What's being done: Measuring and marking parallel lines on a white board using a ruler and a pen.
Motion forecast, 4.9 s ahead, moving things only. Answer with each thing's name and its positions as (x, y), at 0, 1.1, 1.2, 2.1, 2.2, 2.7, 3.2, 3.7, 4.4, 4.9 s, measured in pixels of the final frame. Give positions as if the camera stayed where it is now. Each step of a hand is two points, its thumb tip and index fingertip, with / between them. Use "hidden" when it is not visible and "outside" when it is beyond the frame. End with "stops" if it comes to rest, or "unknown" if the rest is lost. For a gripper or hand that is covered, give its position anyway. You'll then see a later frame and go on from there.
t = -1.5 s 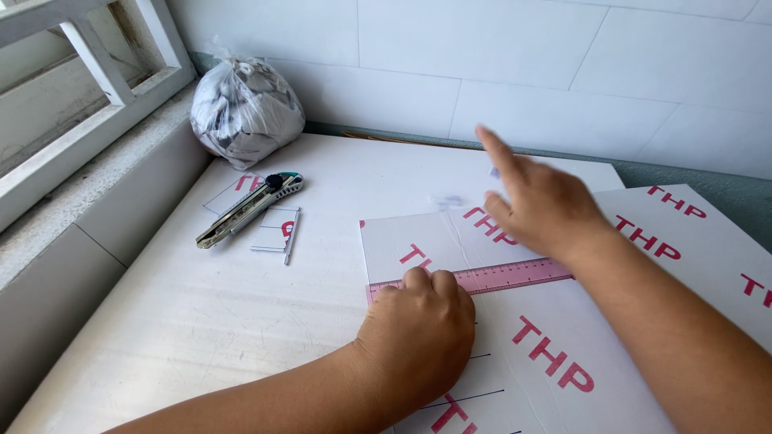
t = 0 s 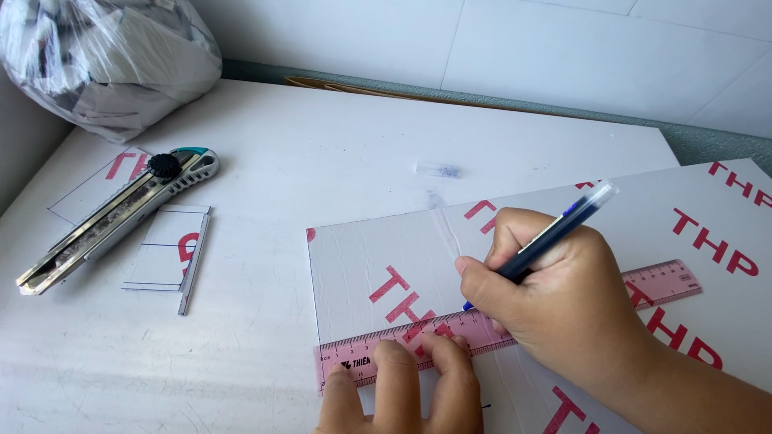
pink plastic ruler: (513, 322) (516, 322) (516, 322) (519, 331) stops
blue pen: (540, 246) (538, 247) (540, 245) (533, 231) (523, 226) (461, 283) (418, 297) (415, 295) stops
left hand: (427, 335)/(429, 347) (425, 337)/(432, 346) (430, 332)/(431, 345) (468, 388)/(437, 348) (454, 394)/(437, 356) (455, 397)/(438, 352) (455, 382)/(436, 336) stops
right hand: (464, 265)/(515, 291) (462, 266)/(516, 294) (464, 264)/(516, 292) (461, 241)/(496, 273) (457, 236)/(491, 268) (442, 286)/(402, 295) (387, 310)/(382, 306) (387, 304)/(383, 303) (382, 307)/(381, 308) (379, 310)/(381, 313)

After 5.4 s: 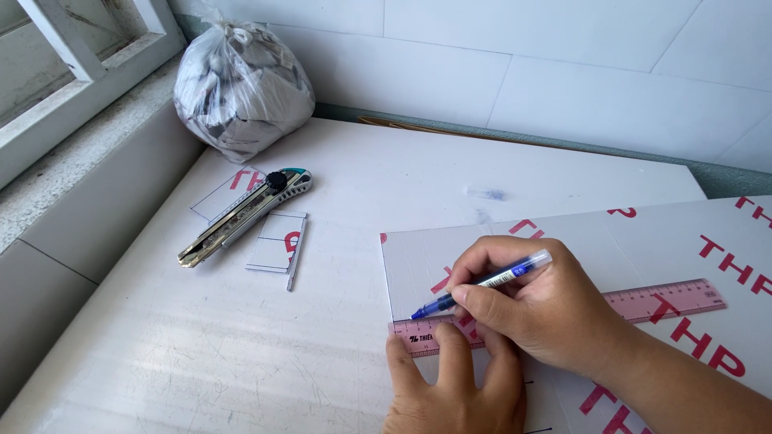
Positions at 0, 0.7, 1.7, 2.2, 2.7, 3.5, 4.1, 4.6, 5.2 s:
blue pen: (481, 285) (506, 273) (541, 262) (559, 255) (563, 254) (518, 254) (468, 283) (466, 285) (488, 279)
left hand: (509, 357)/(492, 312) (503, 358)/(483, 323) (506, 365)/(491, 324) (502, 360)/(487, 326) (502, 362)/(488, 327) (511, 365)/(489, 325) (509, 372)/(502, 319) (504, 375)/(504, 326) (507, 389)/(503, 330)
right hand: (456, 289)/(448, 296) (482, 278)/(484, 292) (518, 265)/(518, 283) (536, 258)/(541, 281) (541, 254)/(546, 277) (491, 269)/(472, 258) (440, 302)/(427, 299) (437, 305)/(427, 302) (461, 297)/(447, 298)

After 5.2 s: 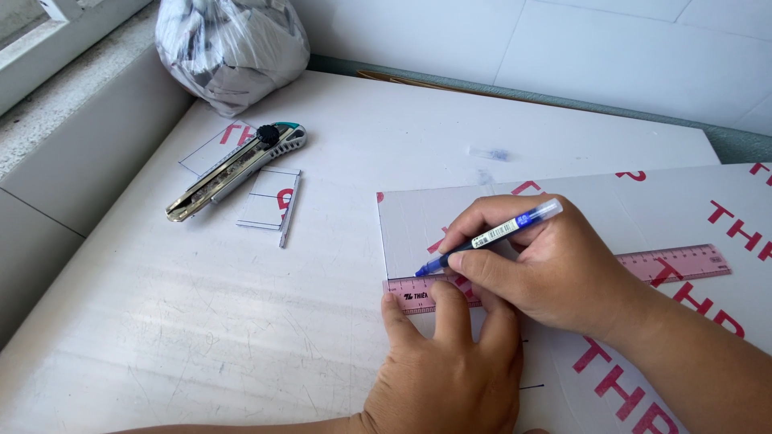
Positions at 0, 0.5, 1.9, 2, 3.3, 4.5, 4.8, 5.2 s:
blue pen: (489, 237) (524, 224) (562, 210) (562, 211) (589, 248) (578, 249) (576, 248) (572, 250)
left hand: (502, 348)/(501, 290) (498, 346)/(495, 293) (493, 342)/(490, 289) (493, 340)/(489, 288) (420, 299)/(444, 297) (516, 369)/(503, 288) (510, 359)/(494, 295) (493, 343)/(496, 294)
right hand: (459, 255)/(445, 256) (490, 244)/(482, 253) (540, 229)/(533, 248) (539, 229)/(531, 247) (607, 271)/(567, 269) (534, 277)/(545, 258) (528, 274)/(543, 255) (529, 275)/(540, 261)

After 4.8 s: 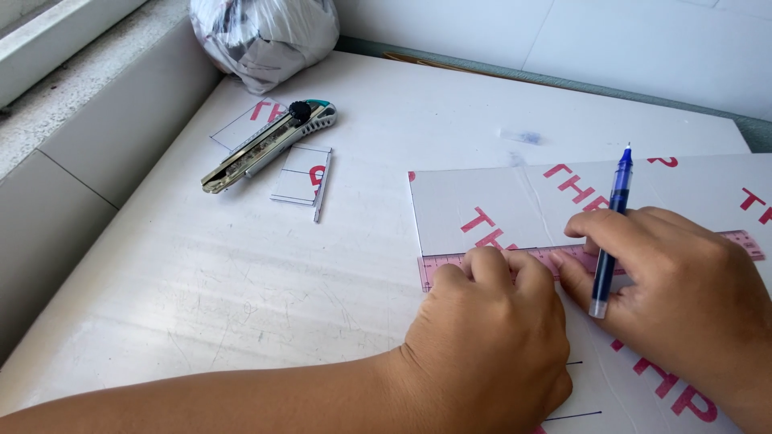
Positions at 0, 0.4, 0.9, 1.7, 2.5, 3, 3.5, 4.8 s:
pink plastic ruler: (586, 259) (589, 260) (592, 262) (615, 267) (614, 270) (622, 281) stops
blue pen: (613, 229) (608, 232) (609, 234) (614, 226) (615, 223) (630, 217) (596, 106) (696, 233)
clear pen cap: (520, 136) (520, 136) (520, 136) (520, 136) (520, 136) (520, 136) (520, 136) (537, 230)
left hand: (545, 338)/(529, 274) (531, 320)/(533, 273) (439, 285)/(453, 302) (424, 261)/(422, 263) (431, 268)/(430, 249) (451, 290)/(447, 218) (467, 182)/(457, 154) (525, 247)/(575, 215)
right hand: (561, 255)/(578, 237) (563, 257)/(574, 242) (604, 269)/(574, 242) (569, 276)/(574, 245) (599, 287)/(588, 254) (593, 283)/(590, 236) (568, 148)/(572, 131) (576, 264)/(641, 259)

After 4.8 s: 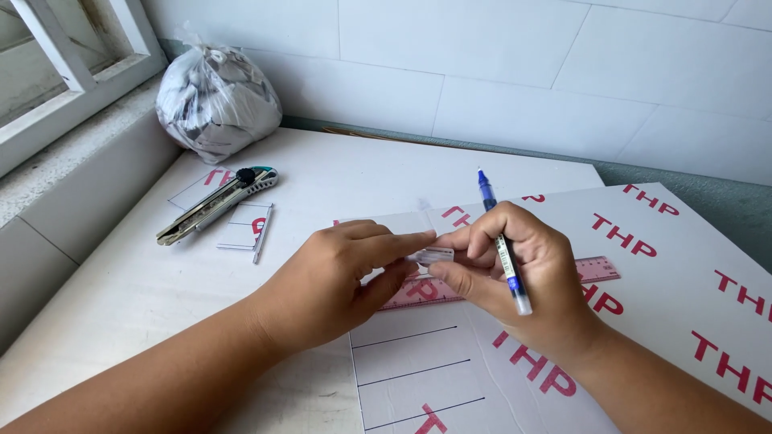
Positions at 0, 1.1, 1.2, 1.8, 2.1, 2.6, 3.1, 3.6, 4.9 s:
pink plastic ruler: (485, 282) (485, 282) (485, 282) (485, 282) (485, 282) (485, 280) (557, 195) (663, 148) (451, 296)
blue pen: (503, 242) (497, 268) (482, 269) (415, 261) (337, 211) (307, 223) hidden hidden (304, 233)
clear pen cap: (431, 256) (403, 265) (393, 266) hidden hidden hidden hidden hidden (282, 261)
white board with red THP print: (569, 328) (569, 328) (569, 328) (569, 328) (569, 328) (569, 328) (569, 328) (560, 314) (544, 312)
left hand: (405, 265)/(432, 237) (422, 283)/(427, 253) (422, 282)/(442, 253) (413, 270)/(397, 267) (345, 213)/(333, 214) (304, 229)/(296, 229) (388, 247)/(381, 183) (405, 327)/(389, 243) (413, 374)/(431, 247)
right hand: (437, 273)/(475, 264) (487, 243)/(442, 234) (492, 241)/(435, 227) (447, 258)/(427, 256) (462, 294)/(446, 220) (460, 295)/(465, 279) (525, 188)/(543, 156) (668, 111)/(656, 113) (454, 334)/(441, 247)

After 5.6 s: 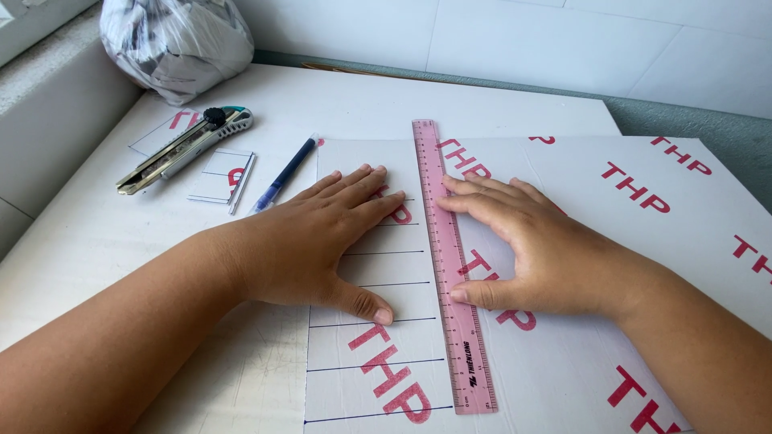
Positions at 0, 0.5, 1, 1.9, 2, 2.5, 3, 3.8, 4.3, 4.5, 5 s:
pink plastic ruler: (450, 253) (464, 288) (454, 289) (448, 284) stops
left hand: (389, 323)/(405, 194) (390, 320)/(406, 192) (410, 324)/(422, 176) (431, 272)/(434, 163) (439, 280)/(437, 164) (441, 251)/(427, 160) (440, 250)/(426, 158) (442, 252)/(427, 157) (441, 252)/(427, 155) (442, 253)/(428, 157) (439, 240)/(428, 157)
right hand: (453, 296)/(438, 203) (471, 325)/(451, 225) (458, 325)/(438, 209) outside/(444, 264) outside/(449, 329) outside/(457, 367) outside/(459, 358) outside/(465, 374) outside/(469, 378) outside/(469, 377) outside/(474, 382)

